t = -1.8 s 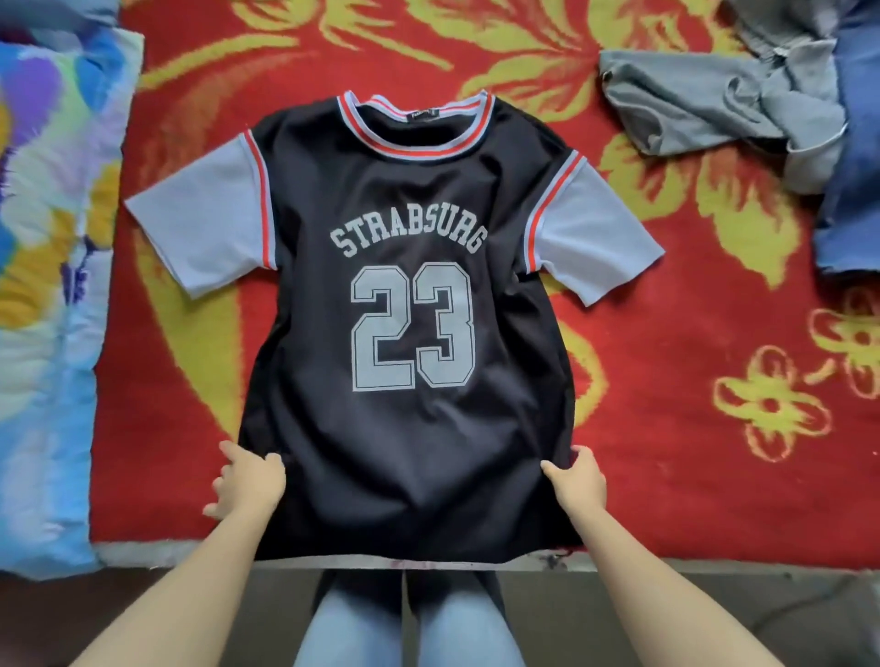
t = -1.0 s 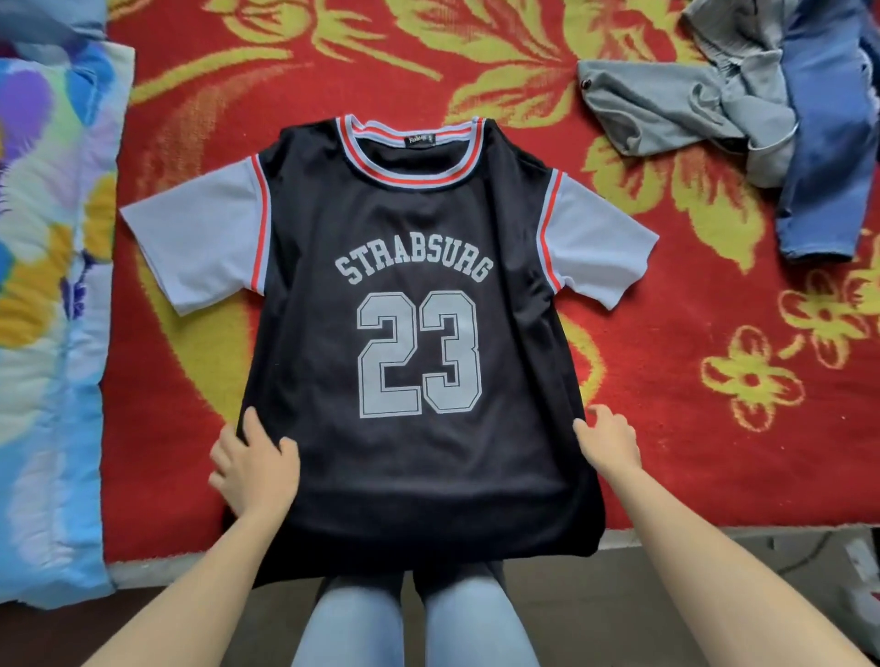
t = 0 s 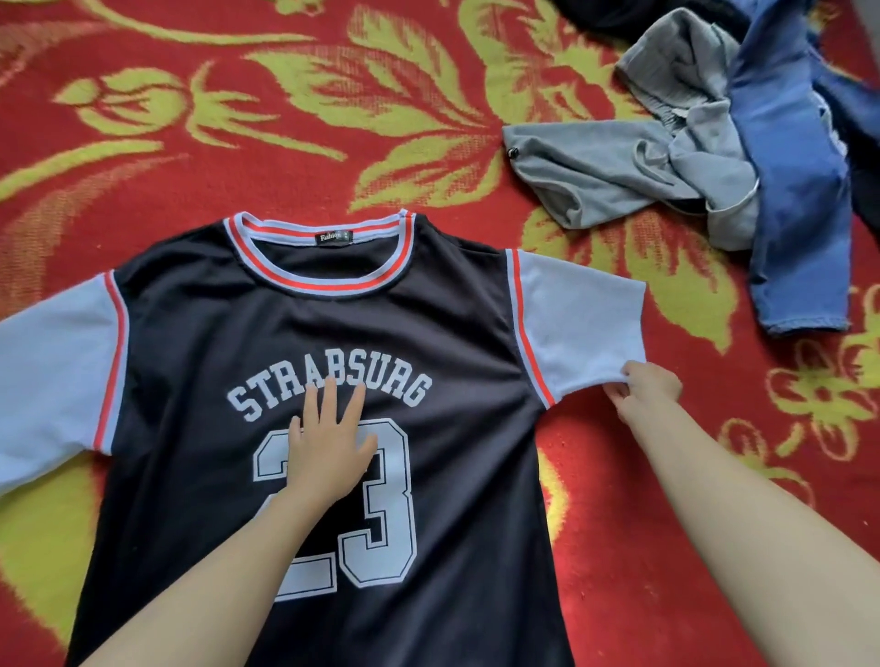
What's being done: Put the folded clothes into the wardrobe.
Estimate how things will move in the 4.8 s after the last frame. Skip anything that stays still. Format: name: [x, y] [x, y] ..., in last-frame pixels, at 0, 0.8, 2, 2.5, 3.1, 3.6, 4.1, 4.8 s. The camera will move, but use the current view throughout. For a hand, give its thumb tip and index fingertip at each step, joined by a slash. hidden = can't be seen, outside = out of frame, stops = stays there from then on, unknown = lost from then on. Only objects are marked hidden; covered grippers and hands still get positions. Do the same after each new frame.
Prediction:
black number 23 jersey: [330, 461] [333, 461] [313, 471] [337, 467] [335, 424] [337, 392] [290, 447] [323, 545]
left hand: [370, 423]/[353, 371] [347, 356]/[327, 337] [11, 426]/outside [274, 499]/[266, 439] [217, 301]/[183, 261] [216, 239]/[213, 234] [48, 337]/[93, 316] [213, 432]/[211, 390]
right hand: [620, 373]/[629, 354] [493, 468]/[492, 392] [358, 455]/[360, 410] [420, 433]/[430, 384] [457, 285]/[470, 246] [455, 268]/[456, 265] [482, 339]/[486, 327] [474, 399]/[478, 361]

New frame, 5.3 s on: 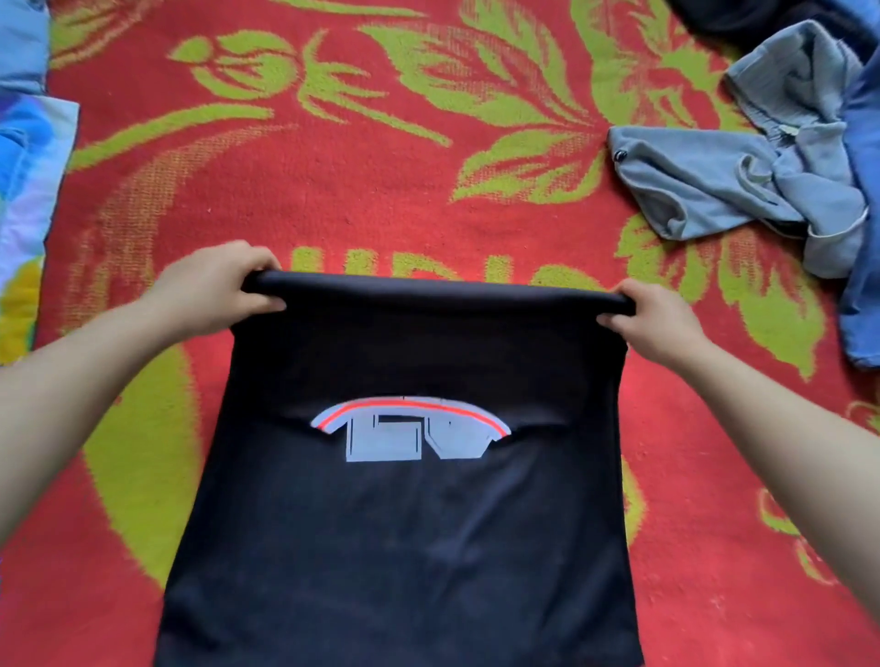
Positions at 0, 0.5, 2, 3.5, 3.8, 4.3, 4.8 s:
black number 23 jersey: [419, 461] [416, 512] [408, 532] [404, 533] [409, 553] [270, 584] [297, 547]
left hand: [280, 300]/[274, 278] [224, 522]/[254, 466] [226, 655]/[230, 630] [360, 621]/[355, 558] [352, 620]/[339, 557] outside/[27, 660] [293, 660]/[289, 555]
right hand: [601, 313]/[616, 313] [622, 474]/[621, 448] [624, 574]/[620, 552] [573, 488]/[587, 484] [564, 493]/[587, 515] [308, 567]/[322, 531] [428, 584]/[362, 560]

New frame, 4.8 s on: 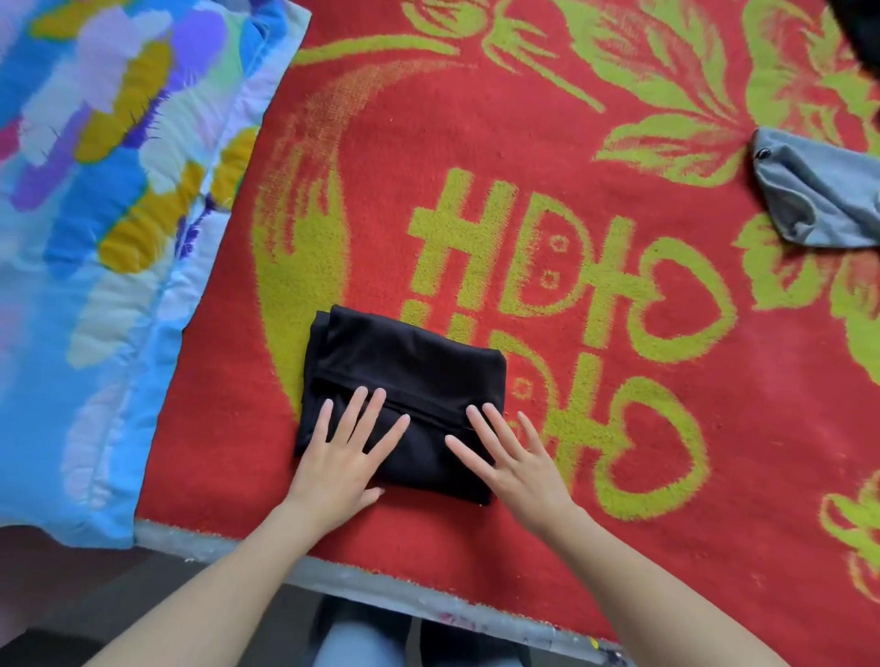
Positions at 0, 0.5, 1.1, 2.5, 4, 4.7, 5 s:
black number 23 jersey: [403, 406] [401, 398] [438, 358] hidden outside outside outside
left hand: [372, 501]/[403, 403] [372, 493]/[385, 393] [373, 364]/[398, 332] unknown
right hand: [506, 466]/[454, 431] [466, 425]/[446, 412] [507, 370]/[474, 360] unknown

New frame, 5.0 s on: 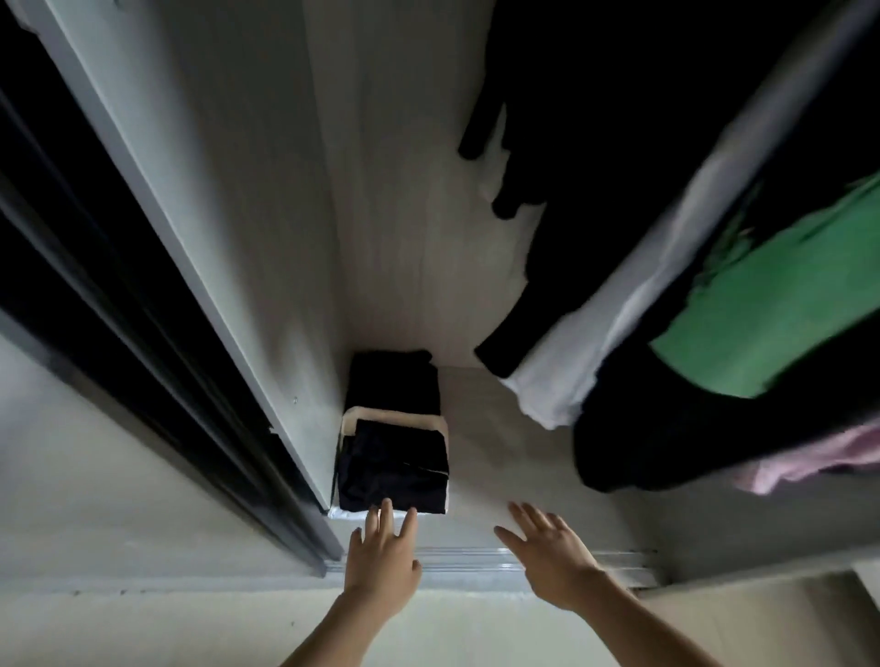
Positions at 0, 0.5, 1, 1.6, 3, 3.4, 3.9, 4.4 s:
left hand: [415, 548]/[415, 495] outside/[709, 627] unknown
right hand: [562, 635]/[520, 568] outside unknown

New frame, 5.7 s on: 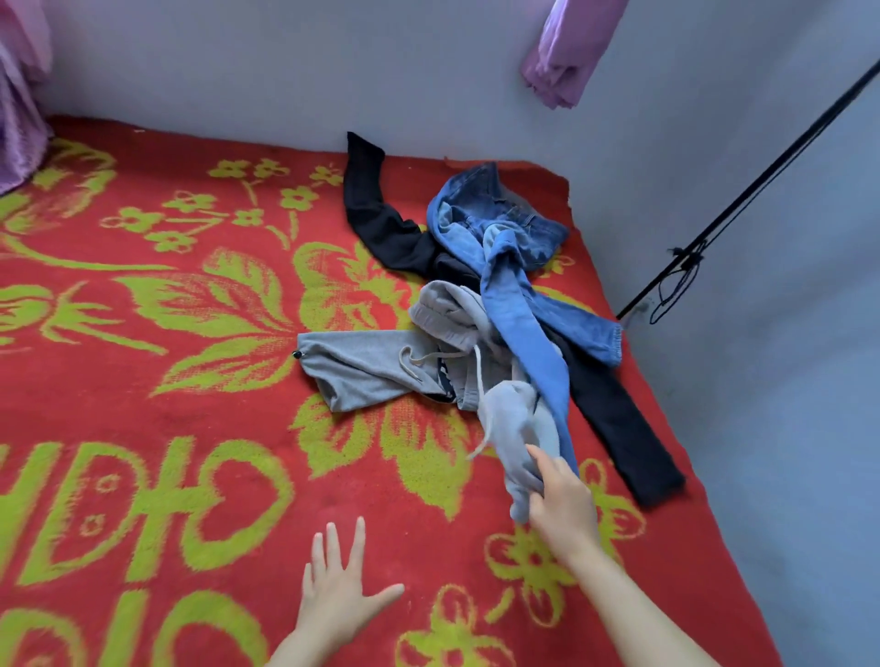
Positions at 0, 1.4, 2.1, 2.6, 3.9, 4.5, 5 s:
gray sweatpants: [461, 369] outside [536, 643] [546, 605] outside outside hidden
left hand: [412, 578]/[342, 513] outside outside outside outside unknown
right hand: [534, 488]/[524, 445] outside outside outside/[433, 633] unknown

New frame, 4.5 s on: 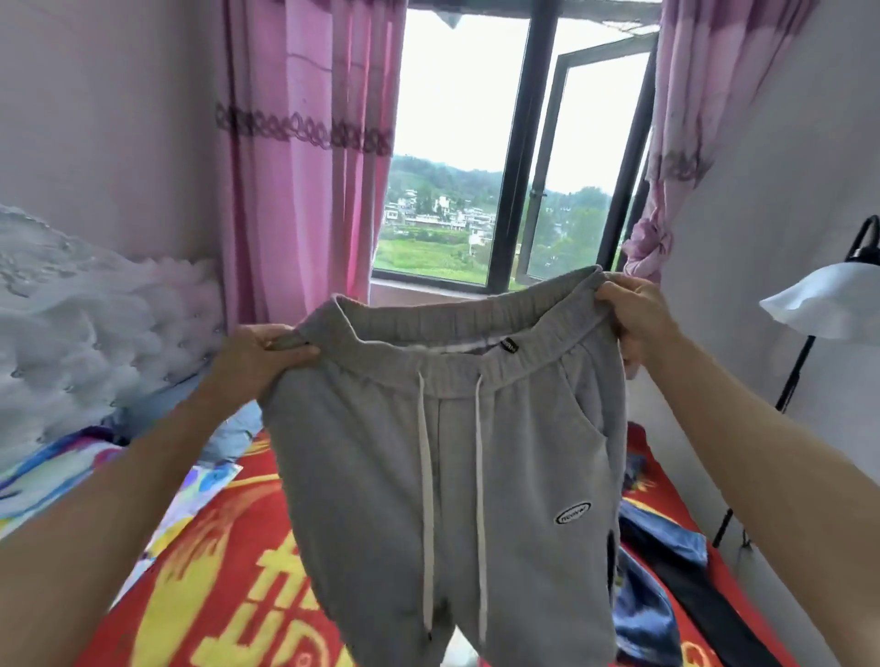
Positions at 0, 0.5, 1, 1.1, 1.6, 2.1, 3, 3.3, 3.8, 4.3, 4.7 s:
gray sweatpants: [454, 481] [289, 356] [321, 442] [307, 439] [462, 476] outside outside outside outside outside outside
left hand: [322, 353]/[319, 358] [123, 45]/[131, 61] [194, 270]/[197, 258] [200, 262]/[199, 250] [491, 282]/[485, 273] [630, 624]/[592, 578] outside outside outside [297, 648]/[292, 644] [339, 568]/[328, 560]
right hand: [592, 296]/[582, 284] [477, 184]/[468, 166] [409, 321]/[396, 307] [393, 328]/[379, 316] [639, 410]/[633, 391] outside outside outside outside [461, 648]/[457, 641] [474, 592]/[472, 584]

